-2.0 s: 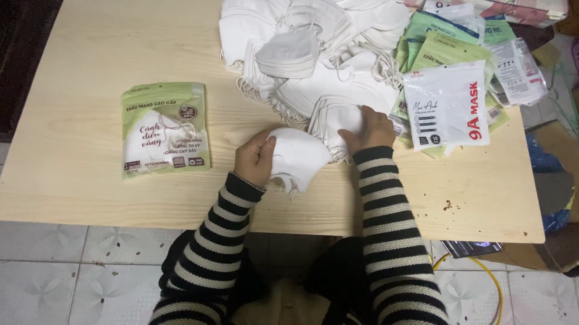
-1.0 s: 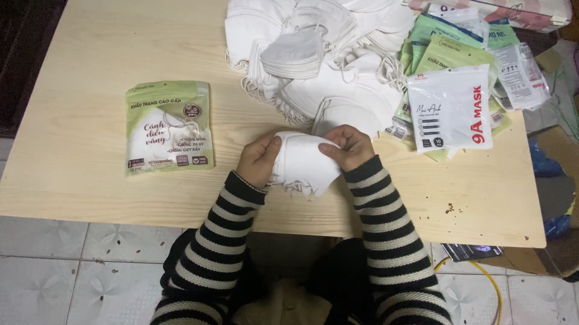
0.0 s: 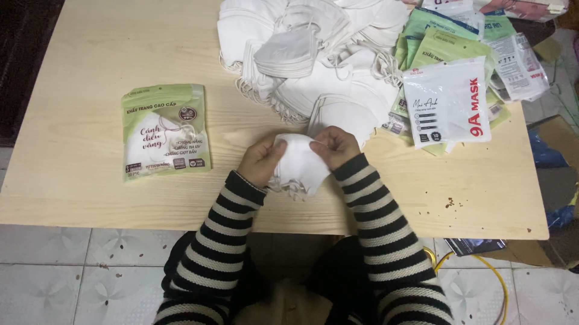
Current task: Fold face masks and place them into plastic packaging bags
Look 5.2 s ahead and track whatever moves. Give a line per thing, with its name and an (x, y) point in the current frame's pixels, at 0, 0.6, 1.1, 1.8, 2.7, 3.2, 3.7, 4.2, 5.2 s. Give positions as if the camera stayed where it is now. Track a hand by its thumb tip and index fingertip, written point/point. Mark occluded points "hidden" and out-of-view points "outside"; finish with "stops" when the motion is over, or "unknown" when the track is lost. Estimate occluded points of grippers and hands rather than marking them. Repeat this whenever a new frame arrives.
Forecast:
stack of folded white face masks: (297, 163) (294, 160) (293, 160) (283, 160) (296, 160) (295, 160) (294, 155) (286, 156) (293, 163)
white face mask: (344, 118) (344, 118) (341, 122) (313, 156) hidden hidden hidden hidden hidden
white face mask: hidden hidden hidden (340, 116) (340, 116) (338, 121) (358, 123) (340, 135) hidden
left hand: (283, 143)/(290, 136) (282, 140)/(286, 130) (279, 141)/(285, 130) (277, 140)/(281, 129) (281, 143)/(287, 130) (277, 148)/(289, 146) (277, 144)/(284, 138) (265, 124)/(274, 135) (278, 143)/(275, 139)
right hand: (310, 146)/(314, 141) (343, 133)/(366, 107) (342, 130)/(362, 107) (325, 137)/(331, 133) (341, 130)/(360, 104) (352, 125)/(357, 115) (364, 113)/(374, 123) (349, 119)/(358, 125) (342, 128)/(352, 115)

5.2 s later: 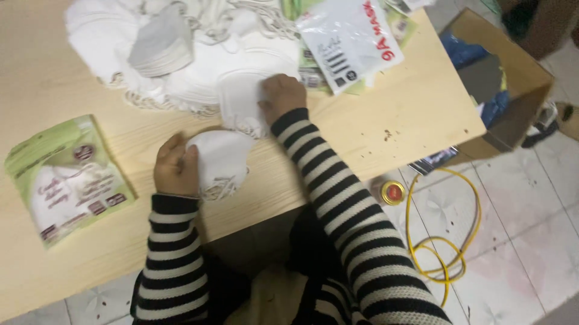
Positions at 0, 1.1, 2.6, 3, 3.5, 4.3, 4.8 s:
stack of folded white face masks: (220, 161) (221, 159) (212, 159) (219, 160) (216, 165) (221, 167) (208, 160)
white face mask: (244, 101) (224, 152) hidden hidden hidden hidden hidden
white face mask: hidden (249, 95) (254, 104) (222, 154) hidden hidden hidden
left hand: (193, 148)/(189, 144) (186, 144)/(198, 140) (179, 144)/(188, 139) (178, 141)/(191, 142) (194, 144)/(204, 146) (203, 149)/(206, 144) (181, 146)/(183, 138)
right hand: (261, 104)/(265, 87) (235, 135)/(241, 129) (275, 80)/(281, 75) (233, 128)/(233, 120) (211, 141)/(209, 128) (219, 142)/(217, 135) (263, 110)/(269, 79)

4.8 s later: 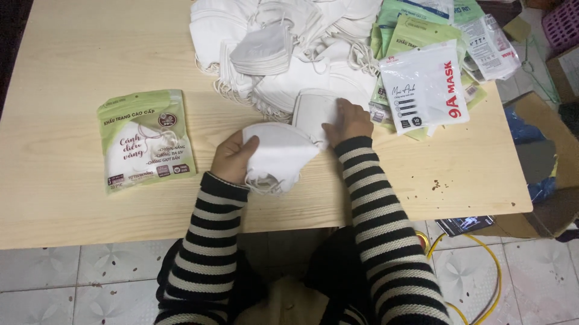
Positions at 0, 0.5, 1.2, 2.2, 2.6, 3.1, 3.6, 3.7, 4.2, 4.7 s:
white face mask: hidden hidden (319, 114) (325, 108) (289, 151) hidden hidden hidden hidden hidden
left hand: (260, 136)/(261, 130) (260, 146)/(270, 136) (263, 141)/(264, 137) (252, 134)/(261, 131) (260, 133)/(269, 130) (259, 134)/(267, 130) (256, 136)/(262, 137) (258, 137)/(262, 148) (262, 133)/(264, 148) (261, 136)/(269, 140)
right hand: (327, 127)/(341, 101) (353, 104)/(353, 102) (325, 122)/(334, 104) (344, 102)/(351, 103) (302, 134)/(306, 130) (325, 115)/(336, 96) (329, 123)/(345, 104) (334, 120)/(344, 114) (328, 118)/(341, 97) (329, 118)/(336, 110)

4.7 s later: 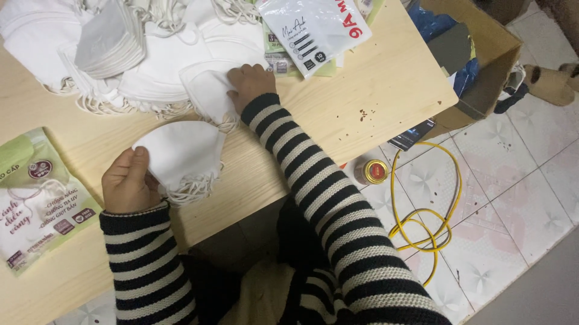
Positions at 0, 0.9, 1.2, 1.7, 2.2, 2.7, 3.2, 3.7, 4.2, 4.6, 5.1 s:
white face mask: (211, 91) (178, 145) hidden hidden hidden hidden hidden hidden hidden hidden hidden
white face mask: hidden (212, 83) (212, 83) (203, 83) (180, 146) hidden hidden hidden hidden hidden hidden
white face mask: hidden hidden hidden hidden (215, 78) (215, 78) (212, 85) (200, 76) (180, 146) hidden hidden
left hand: (144, 148)/(156, 148) (144, 140)/(150, 134) (144, 147)/(150, 133) (141, 146)/(147, 136) (141, 144)/(152, 136) (145, 144)/(151, 137) (147, 147)/(152, 140) (152, 156)/(137, 132) (140, 142)/(149, 140) (157, 144)/(155, 138) (161, 146)/(159, 138)
right hand: (231, 91)/(234, 79) (184, 136)/(184, 123) (215, 90)/(223, 56) (224, 68)/(226, 72) (192, 120)/(196, 117) (192, 110)/(193, 108) (230, 92)/(236, 62) (229, 59)/(231, 58) (202, 122)/(201, 116) (223, 88)/(226, 64) (236, 67)/(235, 59)

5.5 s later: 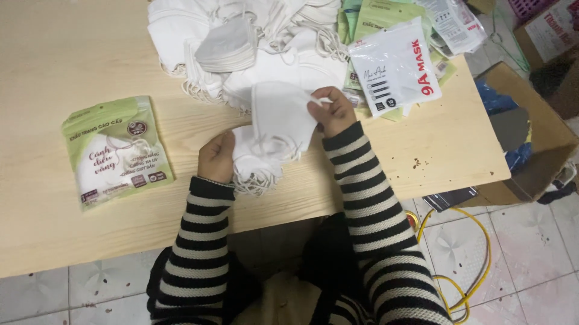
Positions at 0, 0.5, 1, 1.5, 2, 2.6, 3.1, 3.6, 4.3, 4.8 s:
stack of folded white face masks: (257, 161) (258, 151) (260, 149) (222, 128) (230, 131) (253, 144) stops
white face mask: (282, 116) (259, 144) (261, 142) hidden hidden hidden hidden hidden hidden hidden
small bunch of white face masks: hidden hidden hidden (274, 153) (313, 101) (328, 101) stops
white face mask: hidden hidden hidden hidden hidden (296, 95) (255, 138) hidden hidden hidden
left hand: (233, 130)/(245, 135) (230, 132)/(240, 141) (222, 132)/(235, 140) (198, 123)/(202, 108) (212, 126)/(207, 112) (234, 138)/(238, 128) (228, 123)/(239, 128) (237, 134)/(242, 143) (236, 132)/(241, 130) (232, 134)/(237, 133)
right hand: (308, 103)/(314, 94) (278, 128)/(282, 123) (283, 121)/(284, 111) (254, 161)/(265, 120) (307, 111)/(312, 92) (314, 94)/(317, 97) (269, 131)/(275, 130) (306, 110)/(331, 80) (317, 105)/(326, 83) (321, 103)/(321, 102)

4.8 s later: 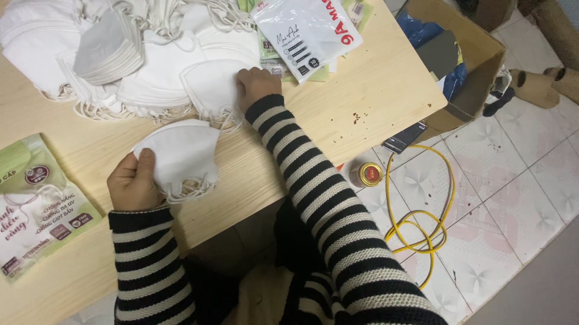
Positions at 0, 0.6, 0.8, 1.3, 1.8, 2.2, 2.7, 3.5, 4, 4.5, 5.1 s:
stack of folded white face masks: (179, 157) (178, 157) (174, 156) (172, 159) (174, 156) (171, 155) (175, 158) (173, 156) (156, 169) (167, 169) (160, 155)
white face mask: (214, 87) (213, 87) (210, 75) (168, 153) hidden hidden hidden hidden hidden hidden hidden
white face mask: hidden hidden hidden (218, 86) (213, 89) (216, 80) (170, 150) hidden hidden hidden hidden
left hand: (145, 150)/(151, 147) (143, 151)/(150, 148) (144, 150)/(153, 147) (127, 147)/(144, 150) (140, 150)/(143, 146) (137, 154)/(140, 149) (136, 145)/(152, 160) (149, 149)/(149, 135) (137, 162)/(126, 141) (101, 149)/(143, 156) (98, 155)/(131, 146)
right hand: (241, 85)/(241, 84) (242, 94)/(237, 83) (241, 74)/(232, 65) (189, 143)/(181, 135) (232, 100)/(235, 88) (233, 83)/(231, 81) (194, 142)/(194, 148) (168, 136)/(170, 97) (170, 164)/(150, 136) (183, 161)/(171, 132) (179, 174)/(169, 137)

